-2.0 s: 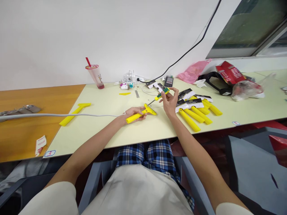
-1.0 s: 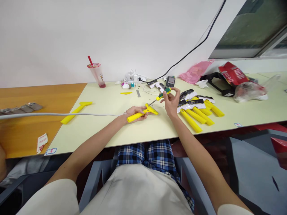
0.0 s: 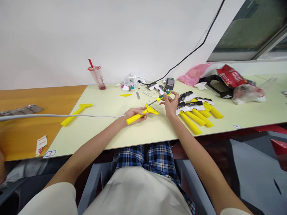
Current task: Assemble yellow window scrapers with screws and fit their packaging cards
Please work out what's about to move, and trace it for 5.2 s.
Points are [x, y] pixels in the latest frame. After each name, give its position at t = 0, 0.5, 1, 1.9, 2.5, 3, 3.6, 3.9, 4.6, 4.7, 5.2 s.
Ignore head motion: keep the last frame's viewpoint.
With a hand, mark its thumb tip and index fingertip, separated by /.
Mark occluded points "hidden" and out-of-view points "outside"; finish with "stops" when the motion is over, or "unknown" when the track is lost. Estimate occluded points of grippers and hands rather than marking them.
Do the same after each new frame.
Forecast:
yellow window scraper: [141, 114] [141, 114] [141, 114] [140, 112] [136, 109] stops
green and yellow screwdriver: [161, 97] [161, 97] [161, 97] [159, 97] [153, 101] [155, 98] [154, 99] stops
left hand: [142, 115]/[147, 107] [142, 115]/[147, 107] [141, 114]/[147, 106] [141, 112]/[145, 104] [139, 109]/[140, 100] [140, 105]/[139, 100] [139, 105]/[137, 101] [139, 105]/[138, 101] [140, 106]/[137, 101] [139, 106]/[137, 101] [139, 104]/[133, 100]
right hand: [165, 93]/[170, 93] [165, 92]/[171, 92] [165, 92]/[171, 93] [161, 96]/[169, 92] [152, 104]/[157, 99] [156, 98]/[162, 95] stops

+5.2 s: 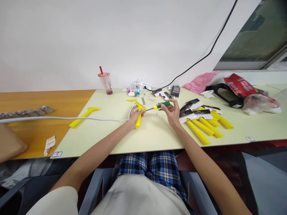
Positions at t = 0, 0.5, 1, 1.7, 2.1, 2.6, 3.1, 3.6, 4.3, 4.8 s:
yellow window scraper: [140, 115] [140, 115] [139, 115] [139, 115] [139, 115] [139, 114] [139, 115] [144, 119] stops
green and yellow screwdriver: [160, 106] [159, 107] [159, 107] [155, 111] [156, 110] [155, 111] [159, 108] [167, 103] [164, 105] [163, 106]
left hand: [145, 109]/[139, 105] [144, 110]/[139, 106] [144, 109]/[138, 106] [143, 110]/[138, 106] [143, 109]/[138, 106] [144, 109]/[137, 106] [143, 108]/[138, 106] [150, 114]/[147, 110] [152, 116]/[149, 112] [152, 117]/[149, 112]
right hand: [162, 105]/[167, 102] [161, 106]/[167, 102] [160, 107]/[166, 103] [156, 114]/[161, 108] [156, 114]/[161, 108] [154, 116]/[159, 110] [159, 111]/[166, 106] [168, 104]/[176, 100] [164, 106]/[170, 100] [163, 106]/[169, 101]

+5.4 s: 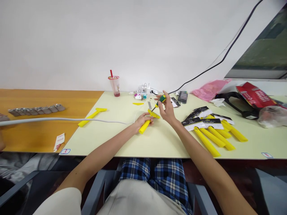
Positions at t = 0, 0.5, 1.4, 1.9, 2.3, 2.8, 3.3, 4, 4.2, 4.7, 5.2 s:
green and yellow screwdriver: [160, 102] [162, 104] [164, 104] [163, 104] [166, 104] [165, 106] [165, 108] [163, 107] [163, 107] [165, 105] [176, 100]
right hand: [159, 103]/[162, 91] [161, 106]/[166, 94] [162, 105]/[168, 94] [161, 106]/[167, 94] [162, 106]/[172, 93] [159, 110]/[168, 99] [157, 111]/[170, 104] [159, 110]/[169, 101] [159, 110]/[168, 100] [161, 109]/[169, 98] [175, 100]/[186, 89]

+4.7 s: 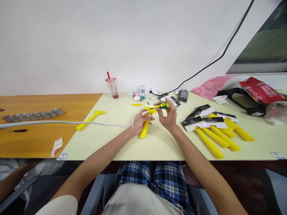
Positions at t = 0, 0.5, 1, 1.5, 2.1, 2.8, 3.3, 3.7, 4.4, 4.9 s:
yellow window scraper: [147, 122] [148, 122] [151, 125] [148, 126] [143, 121] [142, 121] [140, 121] [142, 121] stops
green and yellow screwdriver: [161, 106] [173, 100] [160, 110] [158, 108] [151, 103] [158, 96] [164, 99] [158, 102] stops
left hand: [155, 117]/[148, 111] [155, 119]/[149, 113] [158, 122]/[153, 116] [156, 124]/[152, 117] [151, 119]/[147, 112] [148, 118]/[146, 114] [146, 118]/[146, 114] [149, 119]/[151, 113] stops
right hand: [158, 110]/[166, 98] [172, 100]/[184, 87] [153, 114]/[156, 112] [152, 117]/[158, 112] [146, 113]/[153, 107] [153, 91]/[157, 94] [162, 95]/[166, 96] [156, 98]/[159, 99] [159, 98]/[160, 99] [156, 99]/[158, 95]

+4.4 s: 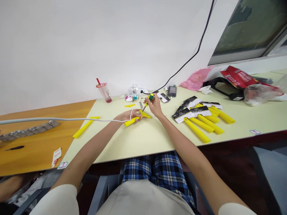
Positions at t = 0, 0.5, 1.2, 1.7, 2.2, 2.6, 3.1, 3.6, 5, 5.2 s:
green and yellow screwdriver: [149, 101] [147, 101] [159, 102] [160, 101] [159, 102] [159, 102] [157, 102] [155, 102] stops
right hand: [146, 97]/[149, 98] [144, 99]/[147, 94] [155, 99]/[158, 95] [156, 98]/[160, 94] [155, 99]/[158, 95] [156, 98]/[159, 94] [156, 97]/[159, 94] [154, 98]/[157, 96] stops

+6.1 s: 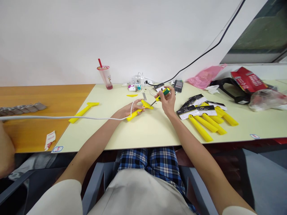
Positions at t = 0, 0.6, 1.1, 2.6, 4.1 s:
right hand: [161, 91]/[164, 88] [158, 94]/[161, 86] [154, 97]/[159, 85] [158, 95]/[168, 81] [157, 97]/[162, 82]

